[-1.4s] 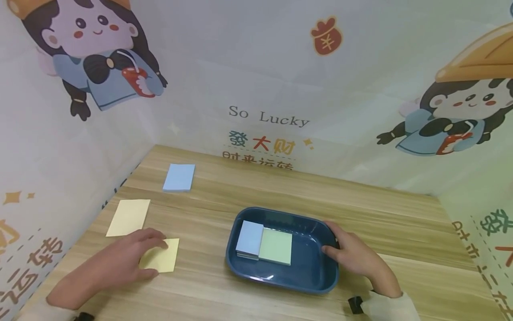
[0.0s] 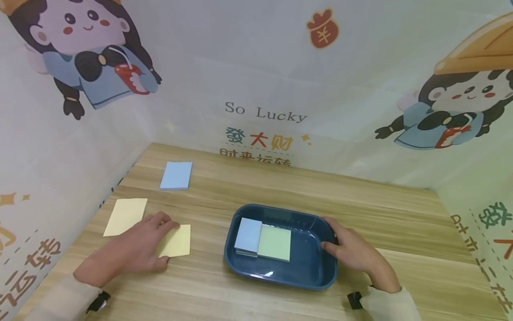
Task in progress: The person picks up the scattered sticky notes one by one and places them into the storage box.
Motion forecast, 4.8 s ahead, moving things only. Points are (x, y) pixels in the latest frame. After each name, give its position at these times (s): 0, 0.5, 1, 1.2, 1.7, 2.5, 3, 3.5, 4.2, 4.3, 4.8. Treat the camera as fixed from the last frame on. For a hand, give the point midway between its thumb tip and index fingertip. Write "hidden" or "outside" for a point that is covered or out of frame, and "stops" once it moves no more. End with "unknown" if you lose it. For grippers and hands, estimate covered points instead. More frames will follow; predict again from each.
small square yellow sticky note pad: (174, 241) (176, 240) (182, 235) (186, 231) (202, 224) (236, 224) (258, 230) (274, 237) (278, 241) stops
left hand: (175, 236) (174, 235) (179, 229) (183, 225) (197, 218) (228, 217) (249, 222) (263, 226) (268, 232) (267, 233) (269, 237)

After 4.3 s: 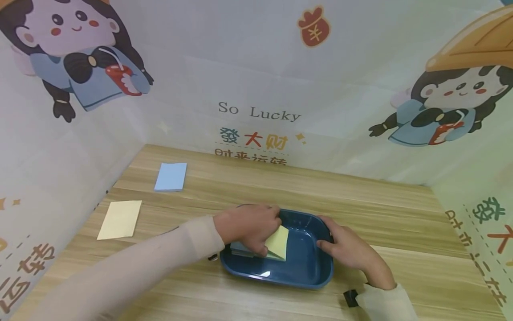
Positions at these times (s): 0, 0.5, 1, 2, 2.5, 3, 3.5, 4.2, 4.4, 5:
large pale yellow sticky note pad: (119, 219) (119, 219) (119, 219) (119, 219) (119, 219) (119, 219) (121, 219) (134, 220) (142, 221) (156, 222)
left hand: (263, 233) (265, 237) (260, 236) (252, 211) (198, 203) (135, 216) (124, 222) (141, 219) (147, 220) (163, 216)

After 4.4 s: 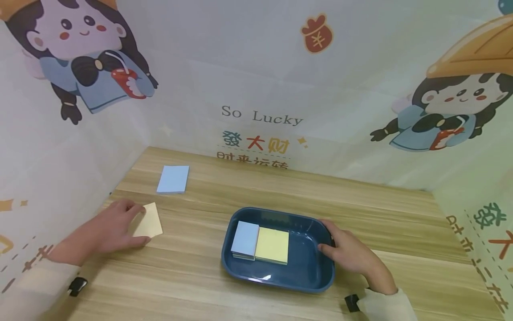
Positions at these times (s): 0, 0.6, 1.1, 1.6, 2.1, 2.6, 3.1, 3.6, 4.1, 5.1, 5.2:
large pale yellow sticky note pad: (145, 222) (160, 223) (170, 223) (179, 223) (180, 222) (184, 225) (187, 230) (189, 224) stops
left hand: (149, 221) (165, 218) (177, 218) (185, 217) (184, 217) (190, 221) (183, 222) stops

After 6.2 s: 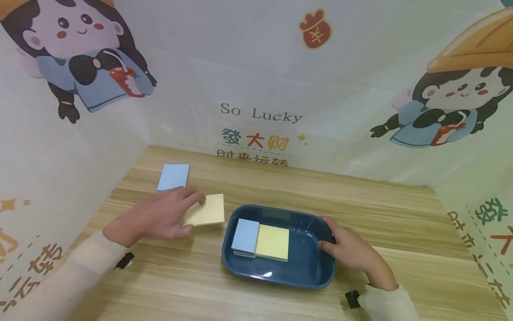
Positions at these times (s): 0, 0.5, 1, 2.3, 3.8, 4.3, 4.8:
large pale yellow sticky note pad: (204, 210) (229, 216) (256, 228) (293, 258) (304, 256) stops
left hand: (195, 210) (218, 215) (242, 224) (279, 249) (291, 235) (293, 231) (285, 230)

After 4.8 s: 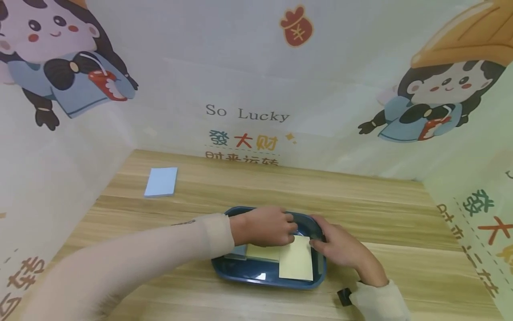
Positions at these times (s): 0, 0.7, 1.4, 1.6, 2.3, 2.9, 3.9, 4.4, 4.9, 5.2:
large light blue sticky note pad: (161, 181) (161, 181) (161, 181) (164, 181) (166, 181) (168, 185) (170, 195) (172, 199) stops
left hand: (276, 231) (230, 201) (175, 187) (172, 186) (172, 182) (173, 183) (174, 194) (175, 197) (176, 198) (181, 199)

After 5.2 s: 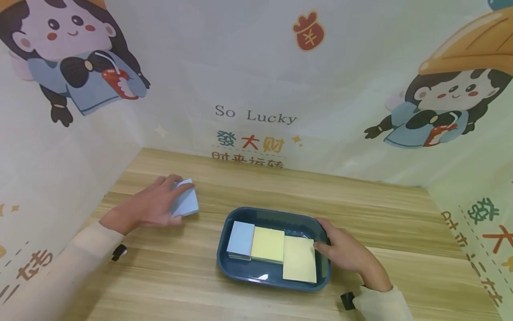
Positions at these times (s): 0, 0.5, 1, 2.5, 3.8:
large light blue sticky note pad: (183, 199) (194, 198) (224, 205) (291, 255) (304, 260)
left hand: (188, 198) (200, 197) (226, 205) (285, 247) (299, 253)

